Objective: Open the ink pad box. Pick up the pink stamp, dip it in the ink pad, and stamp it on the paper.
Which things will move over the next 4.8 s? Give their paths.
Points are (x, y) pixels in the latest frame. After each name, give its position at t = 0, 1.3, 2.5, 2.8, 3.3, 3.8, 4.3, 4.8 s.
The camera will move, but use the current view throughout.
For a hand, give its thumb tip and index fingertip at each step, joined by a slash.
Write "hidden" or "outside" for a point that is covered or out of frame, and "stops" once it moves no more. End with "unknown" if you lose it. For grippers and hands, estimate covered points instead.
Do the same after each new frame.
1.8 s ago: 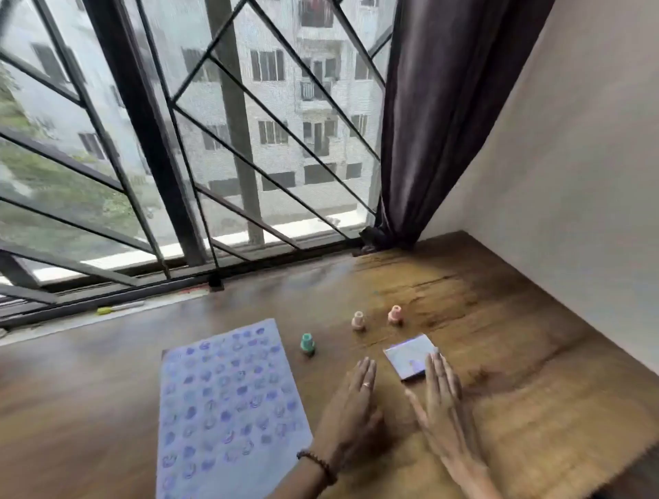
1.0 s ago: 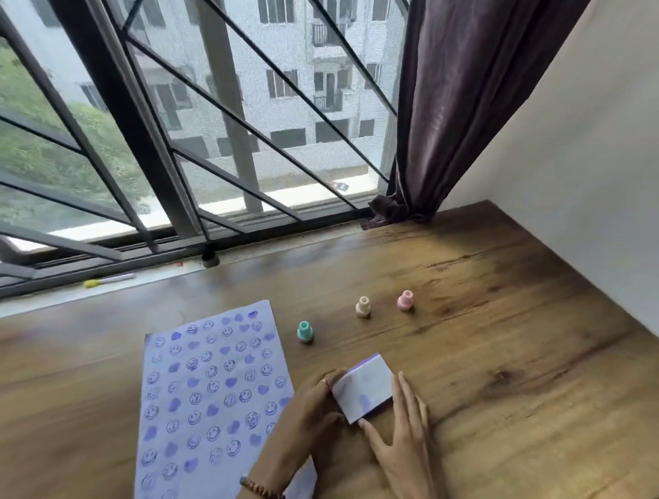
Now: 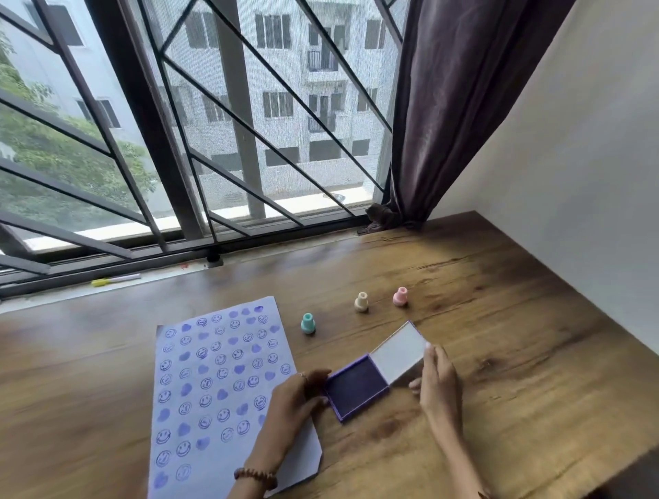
purple ink pad base: (356, 388) (362, 391) (344, 401) (354, 395) stops
pink stamp: (401, 297) (396, 312) (341, 370) (334, 396) (276, 424) (201, 467) (275, 420) (342, 378)
yellow smiley stamp cap: hidden (387, 317) (328, 360) stops
left hand: (323, 401)/(333, 373) (390, 313)/(397, 308) (334, 419)/(324, 373) (331, 419)/(325, 374) (209, 466)/(190, 394) (188, 495)/(178, 412) (187, 495)/(178, 412) (301, 382)/(313, 359)
right hand: (429, 342)/(416, 359) (397, 308)/(393, 301) (339, 357)/(336, 363) (338, 383)/(332, 386) (267, 428)/(263, 425) (193, 454)/(198, 445) (200, 450)/(200, 447) (340, 374)/(337, 375)

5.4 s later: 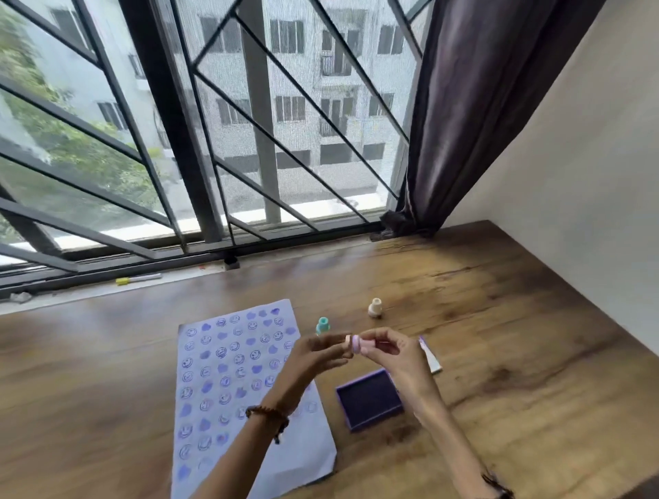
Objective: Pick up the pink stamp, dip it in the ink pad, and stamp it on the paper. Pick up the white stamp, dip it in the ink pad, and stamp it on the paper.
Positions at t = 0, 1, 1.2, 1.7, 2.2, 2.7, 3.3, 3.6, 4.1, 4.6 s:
pink stamp: (360, 345) (410, 318) stops
white stamp: (376, 308) (376, 308) (376, 308) (374, 307) (368, 356) (371, 371) (354, 400) (358, 396) (236, 452) (289, 415)
red heart stamp cap: hidden hidden hidden hidden (359, 357) (325, 379) stops
left hand: (351, 344)/(359, 337) (405, 336)/(415, 320) (407, 338)/(411, 330) (367, 322)/(376, 310) (356, 359)/(360, 351) (330, 380)/(334, 370) (362, 424)/(349, 375) (339, 432)/(323, 369) (233, 476)/(189, 408) (229, 486)/(197, 408)
right hand: (357, 347)/(357, 339) (407, 319)/(411, 312) (407, 325)/(417, 311) (373, 308)/(375, 294) (370, 356)/(364, 349) (377, 362)/(367, 369) (357, 386)/(349, 381) (356, 389)/(354, 385) (232, 442)/(234, 439) (235, 438)/(230, 434)

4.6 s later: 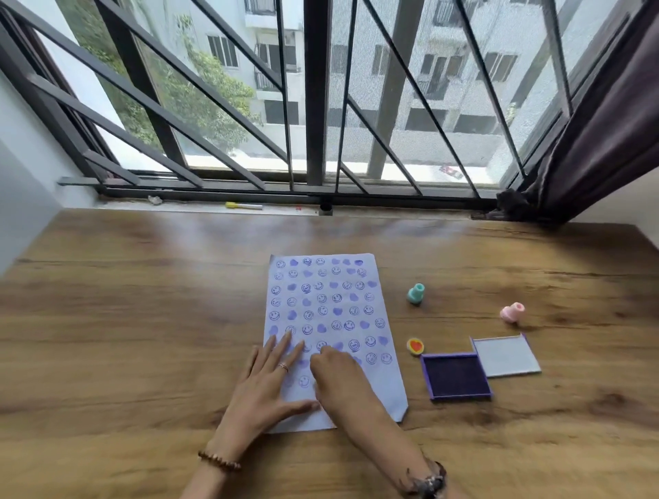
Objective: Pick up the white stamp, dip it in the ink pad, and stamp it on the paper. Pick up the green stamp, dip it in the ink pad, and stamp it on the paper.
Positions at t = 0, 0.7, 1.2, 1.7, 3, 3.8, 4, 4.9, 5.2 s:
white stamp: (382, 363) (465, 339) (438, 345) (434, 342) (471, 300) stops
green stamp: (416, 294) (416, 294) (416, 294) (416, 294) (416, 294) (427, 306) (432, 322) (494, 354) (470, 380)
yellow-green stamp cap: hidden hidden hidden hidden hidden (414, 306) (417, 319) (409, 345) (409, 345)
left hand: (318, 404)/(295, 331) (422, 345)/(431, 338) (419, 340)/(425, 335) (427, 342)/(432, 329) (445, 321)/(457, 314) (412, 308)/(418, 304) (413, 322)/(423, 316) (437, 396)/(431, 345) (436, 395)/(430, 344)
right hand: (324, 367)/(318, 362) (470, 340)/(466, 337) (435, 349)/(433, 337) (430, 343)/(428, 333) (472, 302)/(478, 296) (424, 309)/(429, 302) (430, 324)/(432, 319) (497, 350)/(494, 346) (469, 372)/(471, 364)

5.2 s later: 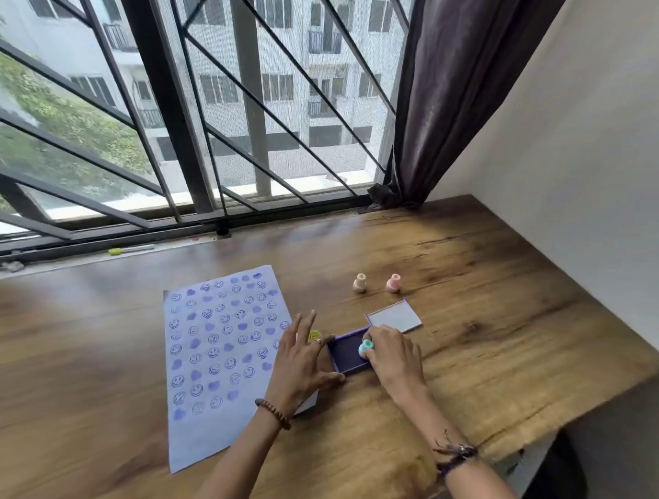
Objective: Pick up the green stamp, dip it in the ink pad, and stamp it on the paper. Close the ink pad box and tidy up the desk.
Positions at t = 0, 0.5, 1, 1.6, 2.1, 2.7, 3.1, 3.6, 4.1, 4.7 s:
purple ink pad base: (353, 352) (349, 351) (349, 351) (349, 351) (349, 351) (349, 351) (349, 351) (349, 351) (349, 351) (370, 334)
green stamp: (367, 349) (296, 370) (245, 390) (281, 351) (349, 319) (339, 320) (335, 314) (315, 296) (321, 291) (321, 290)
yellow-green stamp cap: (315, 336) (315, 336) (315, 336) (315, 336) (317, 338) (329, 323) (326, 319) hidden hidden hidden
left hand: (344, 372)/(332, 330) (249, 401)/(234, 342) (225, 431)/(213, 360) (220, 435)/(200, 357) (312, 336)/(325, 316) (325, 323)/(331, 324) (325, 320)/(332, 317) (313, 307)/(312, 299) (318, 299)/(313, 290) (384, 339)/(367, 304)
right hand: (365, 342)/(366, 336) (295, 370)/(292, 365) (246, 379)/(248, 369) (276, 353)/(278, 347) (351, 320)/(352, 316) (336, 330)/(335, 318) (329, 310)/(330, 313) (315, 305)/(316, 298) (326, 293)/(326, 286) (398, 334)/(421, 323)

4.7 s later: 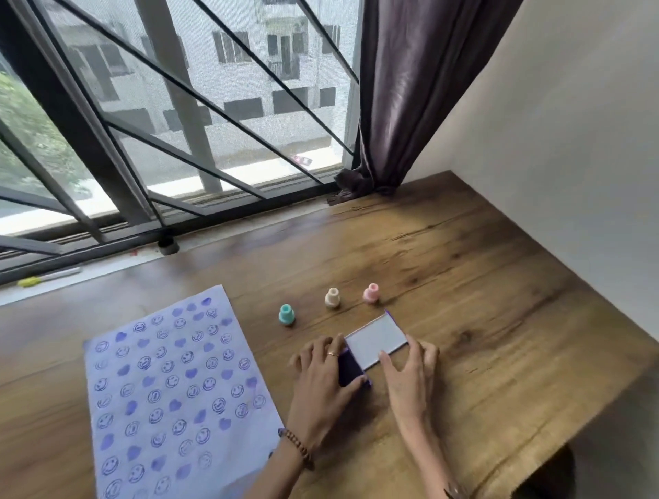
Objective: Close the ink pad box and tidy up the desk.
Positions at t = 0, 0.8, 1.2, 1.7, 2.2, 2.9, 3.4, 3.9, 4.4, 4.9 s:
purple ink pad base: (348, 368) (318, 401) (318, 401) (326, 386) (327, 384) (332, 400) (384, 359) (397, 341) (397, 349) (397, 349)
white ink pad lid: (376, 341) (339, 375) (340, 374) (354, 396) (345, 407) (329, 386) (382, 346) (394, 329) (392, 336) (392, 336)
left hand: (365, 369)/(342, 326) (308, 398)/(295, 366) (278, 431)/(294, 392) (298, 394)/(301, 368) (291, 388)/(302, 373) (289, 391)/(296, 381) (372, 374)/(367, 346) (383, 364)/(380, 327) outside/(143, 473) outside/(130, 482)
right hand: (381, 356)/(406, 338) (345, 410)/(343, 410) (324, 405)/(345, 359) (330, 428)/(361, 384) (314, 451)/(353, 402) (311, 398)/(335, 369) (385, 360)/(397, 344) (399, 340)/(411, 327) (253, 461)/(263, 426) (253, 463)/(270, 431)

